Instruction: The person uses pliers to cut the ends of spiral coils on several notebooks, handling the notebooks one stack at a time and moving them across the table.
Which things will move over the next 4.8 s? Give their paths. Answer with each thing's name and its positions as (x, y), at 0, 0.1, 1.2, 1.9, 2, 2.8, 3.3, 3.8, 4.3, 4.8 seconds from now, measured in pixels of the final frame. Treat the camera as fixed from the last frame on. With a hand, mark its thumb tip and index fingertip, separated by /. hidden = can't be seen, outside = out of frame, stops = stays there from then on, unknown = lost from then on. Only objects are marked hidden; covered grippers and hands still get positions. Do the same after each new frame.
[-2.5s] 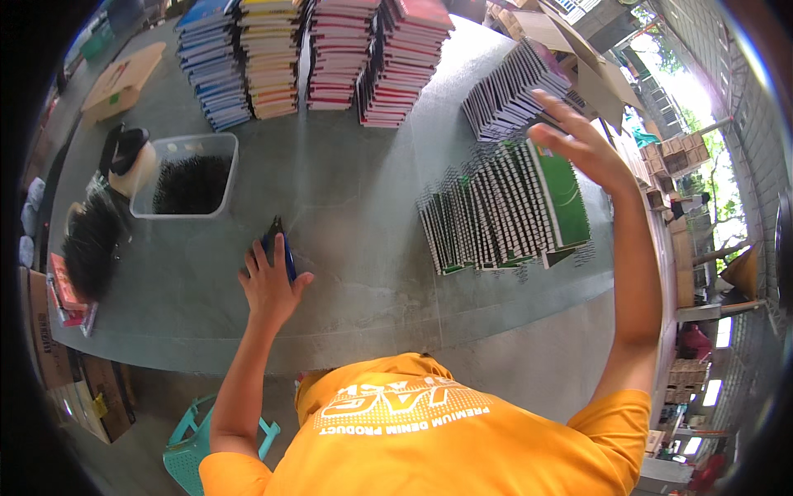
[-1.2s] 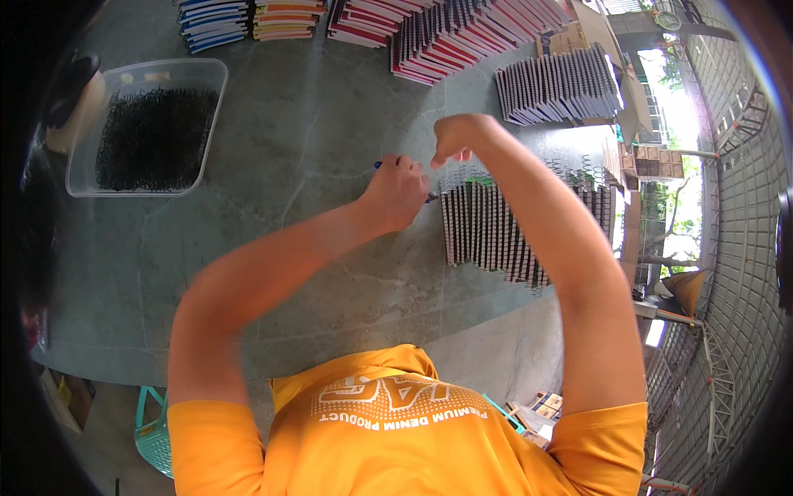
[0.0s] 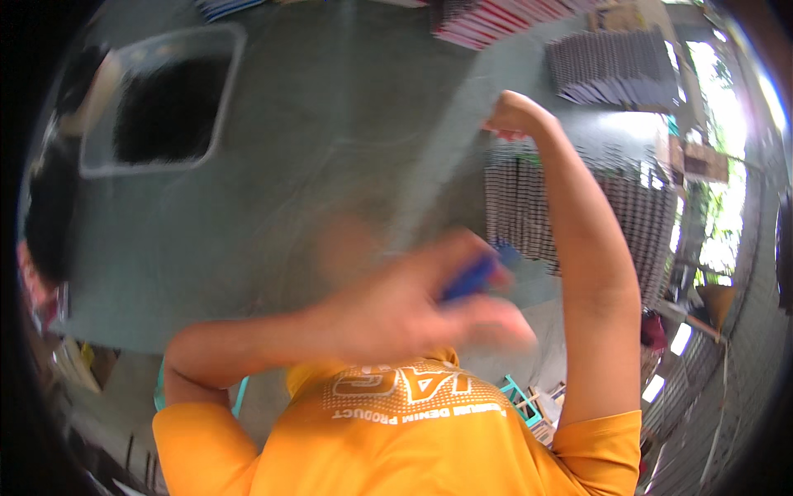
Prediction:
blue-handled pliers: (477, 275) (556, 436) (453, 158) (471, 159) (474, 162) (478, 162) (484, 164) (488, 163) (493, 159) (496, 155)
left hand: (506, 325)/(494, 273) outside/(562, 429) (434, 169)/(437, 149) (450, 165)/(457, 156) (450, 167)/(455, 159) (449, 166)/(454, 159) (458, 164)/(461, 157) (464, 163)/(469, 154) (466, 160)/(473, 147) (467, 160)/(474, 146)
right hand: (486, 128)/(500, 134) (486, 125)/(497, 132) (482, 158)/(498, 151) (490, 154)/(498, 152) (494, 153)/(500, 152) (493, 154)/(487, 152) (500, 153)/(490, 152) (502, 153)/(492, 155) (502, 146)/(495, 146) (509, 149)/(496, 146)

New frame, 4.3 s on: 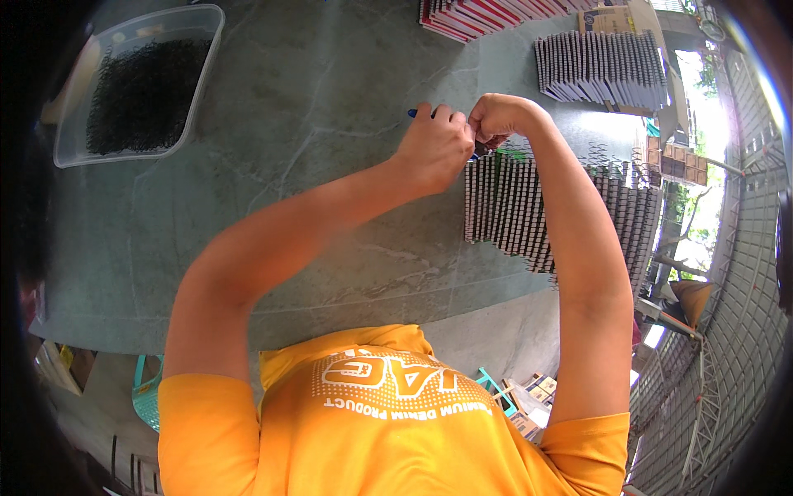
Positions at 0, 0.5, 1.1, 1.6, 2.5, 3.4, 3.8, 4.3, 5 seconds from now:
blue-handled pliers: (473, 153) (476, 149) (482, 153) (486, 159) (493, 160) (492, 158) (504, 158) stops
left hand: (445, 153)/(453, 140) (446, 153)/(454, 139) (455, 152)/(463, 141) (456, 162)/(466, 149) (461, 163)/(473, 145) (465, 164)/(471, 145) (476, 163)/(491, 128) (479, 161)/(488, 137) (479, 164)/(483, 148)
right hand: (483, 140)/(475, 140) (489, 143)/(476, 140) (495, 149)/(481, 147) (502, 153)/(490, 147) (501, 152)/(489, 143) (514, 153)/(498, 145) (513, 149)/(495, 145) (517, 150)/(503, 146) (516, 156)/(505, 147)

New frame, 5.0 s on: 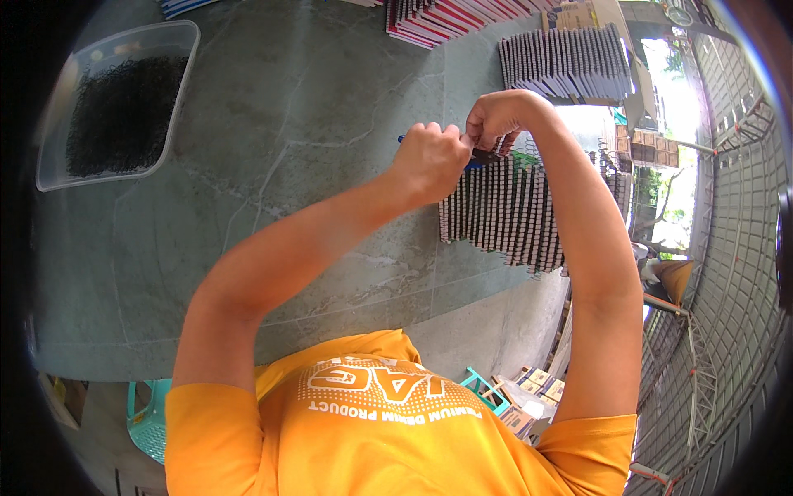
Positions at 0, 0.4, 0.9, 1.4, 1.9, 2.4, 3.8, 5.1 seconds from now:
blue-handled pliers: (475, 157) (419, 184) (418, 179) (418, 172) (464, 152) (474, 154) (421, 137) (429, 99)
clear plastic tub of black coil offcuts: (118, 108) (118, 108) (118, 108) (118, 108) (118, 108) (118, 108) (118, 108) (311, 94)
left hand: (449, 165)/(452, 150) (403, 201)/(401, 182) (391, 212)/(395, 190) (415, 192)/(409, 161) (448, 165)/(460, 132) (450, 162)/(460, 140) (400, 142)/(411, 130) (419, 117)/(415, 93)
right hand: (485, 154)/(473, 147) (469, 138)/(452, 126) (115, 104)/(98, 91) (477, 101)/(478, 85) (519, 102)/(507, 112) (511, 132)/(506, 154) (556, 78)/(557, 73) (485, 138)/(473, 130)

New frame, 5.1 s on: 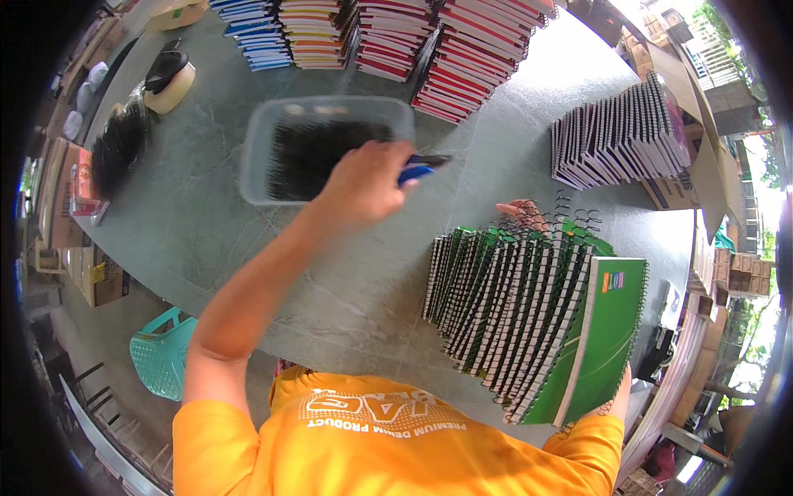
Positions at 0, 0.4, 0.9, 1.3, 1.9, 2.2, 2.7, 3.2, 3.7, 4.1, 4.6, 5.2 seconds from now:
blue-handled pliers: (418, 166) (321, 183) (398, 145) (417, 218) (468, 247) (465, 245) (475, 253) (480, 238) (482, 242) (489, 241) (476, 244) (491, 261)
clear plastic tub of black coil offcuts: (325, 150) (418, 177) (462, 151) stops
left hand: (403, 182)/(404, 160) (347, 185)/(323, 197) (413, 151)/(394, 133) (416, 229)/(415, 204) (443, 254)/(460, 220) (446, 241)/(453, 225) (440, 261)/(457, 237) (451, 237)/(469, 212) (449, 242)/(463, 222) (459, 233)/(475, 216) (438, 257)/(465, 220) (448, 263)/(469, 242)
right hand: (532, 231)/(523, 223) (498, 221)/(491, 209) (588, 192)/(584, 173) (536, 167)/(531, 171) (494, 233)/(507, 235) (496, 238)/(503, 238) (502, 236)/(503, 239) (502, 234)/(506, 240) (511, 236)/(510, 240) (511, 235)/(509, 240) (510, 240)/(506, 242) (514, 252)/(513, 251)

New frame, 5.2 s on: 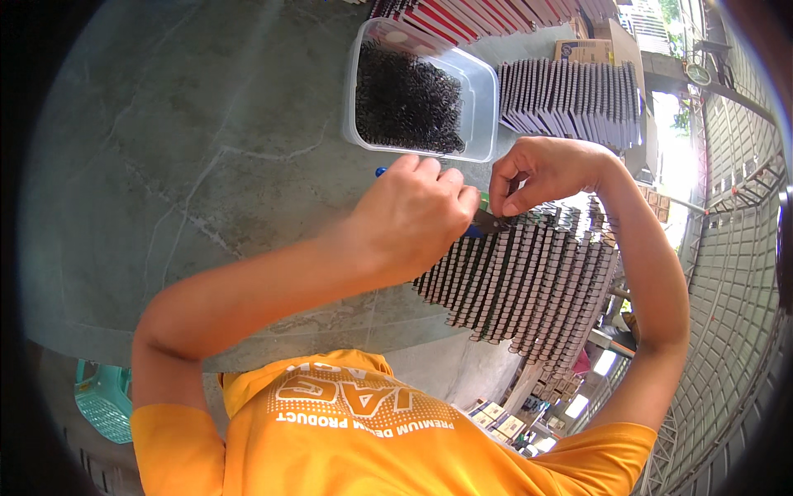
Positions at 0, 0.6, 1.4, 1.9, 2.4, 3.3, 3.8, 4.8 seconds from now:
blue-handled pliers: (477, 223) (488, 213) (492, 213) (457, 207) (390, 211) (495, 196) (482, 190) (505, 198)
left hand: (429, 226)/(449, 201) (446, 207)/(472, 179) (445, 211)/(477, 178) (444, 218)/(448, 190) (386, 230)/(383, 204) (461, 207)/(490, 166) (445, 204)/(475, 165) (465, 207)/(502, 167)
right hand: (504, 216)/(494, 210) (503, 199)/(493, 203) (515, 198)/(498, 199) (519, 217)/(502, 207) (487, 94)/(470, 72) (535, 189)/(528, 174) (535, 190)/(527, 187) (544, 197)/(530, 190)

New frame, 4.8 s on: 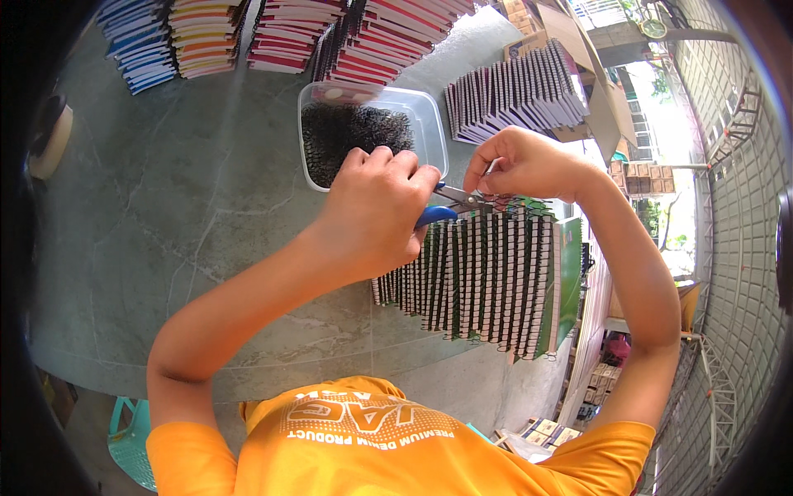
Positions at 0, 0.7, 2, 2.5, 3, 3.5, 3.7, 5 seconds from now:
blue-handled pliers: (444, 205) (460, 215) (475, 204) (470, 198) (465, 206) (356, 216) (340, 208) (480, 209)
left hand: (411, 222)/(433, 179) (423, 228)/(442, 189) (443, 219)/(461, 176) (437, 214)/(454, 170) (445, 219)/(450, 190) (369, 245)/(353, 232) (354, 235)/(339, 223) (457, 221)/(469, 190)
right hand: (483, 194)/(470, 193) (485, 202)/(470, 193) (488, 190)/(473, 185) (486, 187)/(470, 183) (502, 206)/(474, 192) (498, 202)/(478, 191) (421, 144)/(403, 131) (523, 191)/(517, 181)

